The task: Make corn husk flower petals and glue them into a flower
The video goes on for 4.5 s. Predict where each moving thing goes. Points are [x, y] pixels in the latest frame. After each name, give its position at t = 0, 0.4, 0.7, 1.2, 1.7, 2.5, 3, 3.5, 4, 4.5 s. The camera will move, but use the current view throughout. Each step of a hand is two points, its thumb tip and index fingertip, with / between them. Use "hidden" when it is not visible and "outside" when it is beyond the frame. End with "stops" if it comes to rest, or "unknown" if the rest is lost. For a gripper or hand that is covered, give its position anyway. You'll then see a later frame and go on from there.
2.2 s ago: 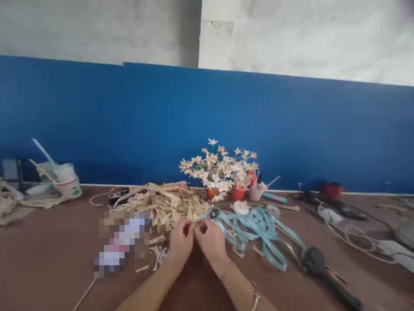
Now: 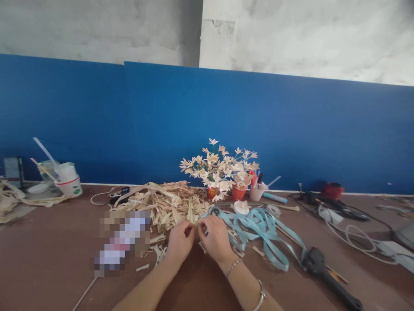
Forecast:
left hand: [193, 229]/[196, 232] [192, 224]/[194, 225] [193, 224]/[196, 226] [191, 227]/[194, 224] [191, 225]/[194, 227] [188, 223]/[190, 225] [189, 224]/[191, 222] [189, 223]/[191, 225] [189, 224]/[190, 225] [192, 226]/[193, 228]
right hand: [202, 226]/[200, 228] [202, 224]/[201, 218] [204, 218]/[205, 225] [203, 222]/[203, 228] [200, 222]/[202, 228] [194, 227]/[198, 233] [195, 230]/[197, 235] [201, 228]/[201, 232] [199, 226]/[201, 231] [201, 221]/[202, 228]

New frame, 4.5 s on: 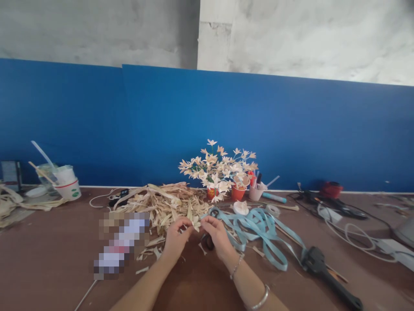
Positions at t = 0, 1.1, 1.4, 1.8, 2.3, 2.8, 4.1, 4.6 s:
small corn husk flower: [195, 224] [255, 208] [263, 211] [247, 204] [207, 226] [202, 219] [220, 212] hidden
left hand: [192, 227]/[192, 230] [194, 224]/[192, 226] [192, 222]/[191, 226] [192, 222]/[192, 227] [199, 228]/[200, 231] [196, 229]/[198, 234] [186, 220]/[188, 223] [189, 224]/[189, 227]
right hand: [200, 222]/[202, 229] [247, 205]/[245, 207] [257, 208]/[257, 209] [251, 203]/[252, 210] [211, 224]/[213, 228] [203, 229]/[200, 228] [220, 211]/[218, 215] unknown

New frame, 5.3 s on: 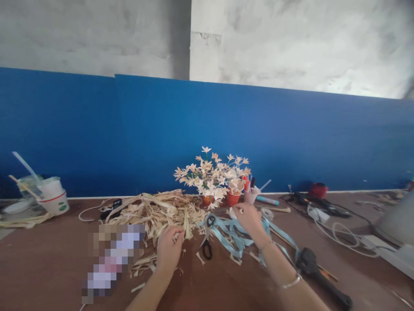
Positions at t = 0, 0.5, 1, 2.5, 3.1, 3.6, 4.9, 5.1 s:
black-handled scissors: [207, 238] [207, 238] [207, 238] [201, 235] [204, 237] [205, 236] [199, 252] [199, 252]
long corn husk strip: hidden hidden [184, 224] [176, 231] [183, 234] [187, 236] [178, 231] [178, 232]
left hand: [182, 231]/[183, 233] [188, 226]/[185, 225] [186, 228]/[188, 224] [181, 228]/[180, 229] [192, 237]/[190, 233] [192, 237]/[190, 241] [183, 227]/[179, 234] [182, 227]/[178, 235]
right hand: [236, 208]/[233, 211] [201, 240]/[206, 230] [214, 231]/[208, 228] [206, 232]/[198, 234] [195, 248]/[198, 239] [196, 245]/[200, 236] [189, 259]/[192, 261] [189, 258]/[193, 261]

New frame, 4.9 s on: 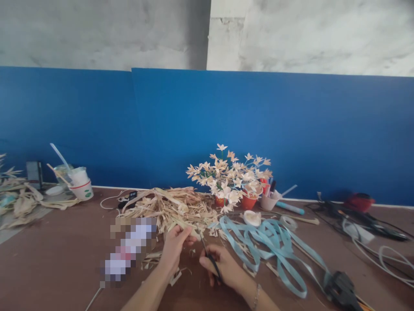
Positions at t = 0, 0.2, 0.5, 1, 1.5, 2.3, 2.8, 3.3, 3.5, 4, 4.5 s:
black-handled scissors: [209, 255] [209, 255] [209, 256] [209, 256] [210, 259] [211, 263] stops
left hand: [193, 226]/[189, 232] [193, 226]/[188, 234] [192, 226]/[189, 233] [192, 225]/[188, 234] [191, 225]/[189, 233] [194, 230]/[190, 241] [193, 231]/[190, 238] [189, 226]/[186, 235] stops
right hand: [198, 260]/[201, 261] [198, 259]/[203, 261] [199, 260]/[204, 263] [200, 262]/[205, 265] [202, 266]/[206, 270] [206, 273]/[209, 278] [207, 274]/[209, 278] [207, 275]/[207, 276] [207, 277]/[208, 277] [207, 277]/[207, 279] [206, 274]/[209, 275]

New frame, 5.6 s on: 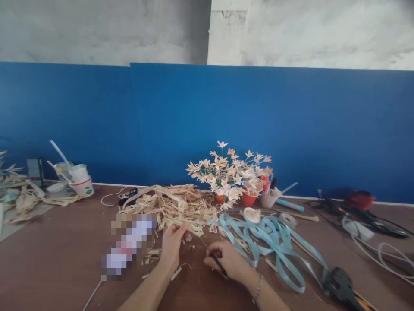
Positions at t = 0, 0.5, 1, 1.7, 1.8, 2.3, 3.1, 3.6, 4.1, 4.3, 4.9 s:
black-handled scissors: [212, 254] [211, 253] [211, 254] [216, 254] [217, 255] [216, 257] [219, 258] [219, 258] [217, 250] [212, 252] [205, 254]
small corn husk petal: hidden hidden hidden hidden hidden hidden [194, 247] [197, 258] stops
left hand: [188, 222]/[185, 230] [188, 222]/[185, 230] [189, 223]/[186, 229] [191, 225]/[189, 221] [192, 226]/[191, 223] [196, 231]/[193, 230] [196, 228]/[190, 237] [196, 229]/[190, 238] [186, 221]/[183, 224] [186, 222]/[182, 223] [195, 229]/[192, 235]
right hand: [204, 262]/[207, 264] [203, 261]/[207, 262] [204, 261]/[207, 264] [212, 264]/[214, 268] [212, 266]/[214, 270] [212, 267]/[212, 270] [216, 270]/[217, 273] [215, 270]/[217, 272] [212, 260]/[214, 261] [205, 264]/[207, 264] [192, 255]/[197, 257]

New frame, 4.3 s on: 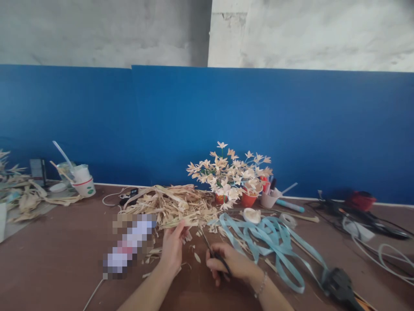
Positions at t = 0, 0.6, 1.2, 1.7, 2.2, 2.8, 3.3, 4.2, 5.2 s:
black-handled scissors: [212, 252] [205, 254] [205, 254] [205, 253] [215, 241] [220, 238] [218, 238] [212, 245] [210, 250]
long corn husk strip: [182, 224] [189, 231] [188, 229] [189, 228] [190, 230] [197, 236] [196, 235] [183, 226] [186, 227]
left hand: [187, 222]/[183, 223] [195, 229]/[192, 235] [192, 228]/[190, 229] [193, 228]/[191, 229] [196, 227]/[193, 230] [204, 235]/[204, 241] [202, 232]/[199, 238] [189, 220]/[187, 228] [190, 221]/[188, 230]
right hand: [205, 263]/[207, 264] [192, 254]/[197, 257] [193, 257]/[199, 259] [193, 257]/[199, 258] [205, 241]/[208, 236] [210, 238]/[213, 230] [206, 240]/[211, 234] [202, 250]/[205, 244] [200, 253]/[203, 256]

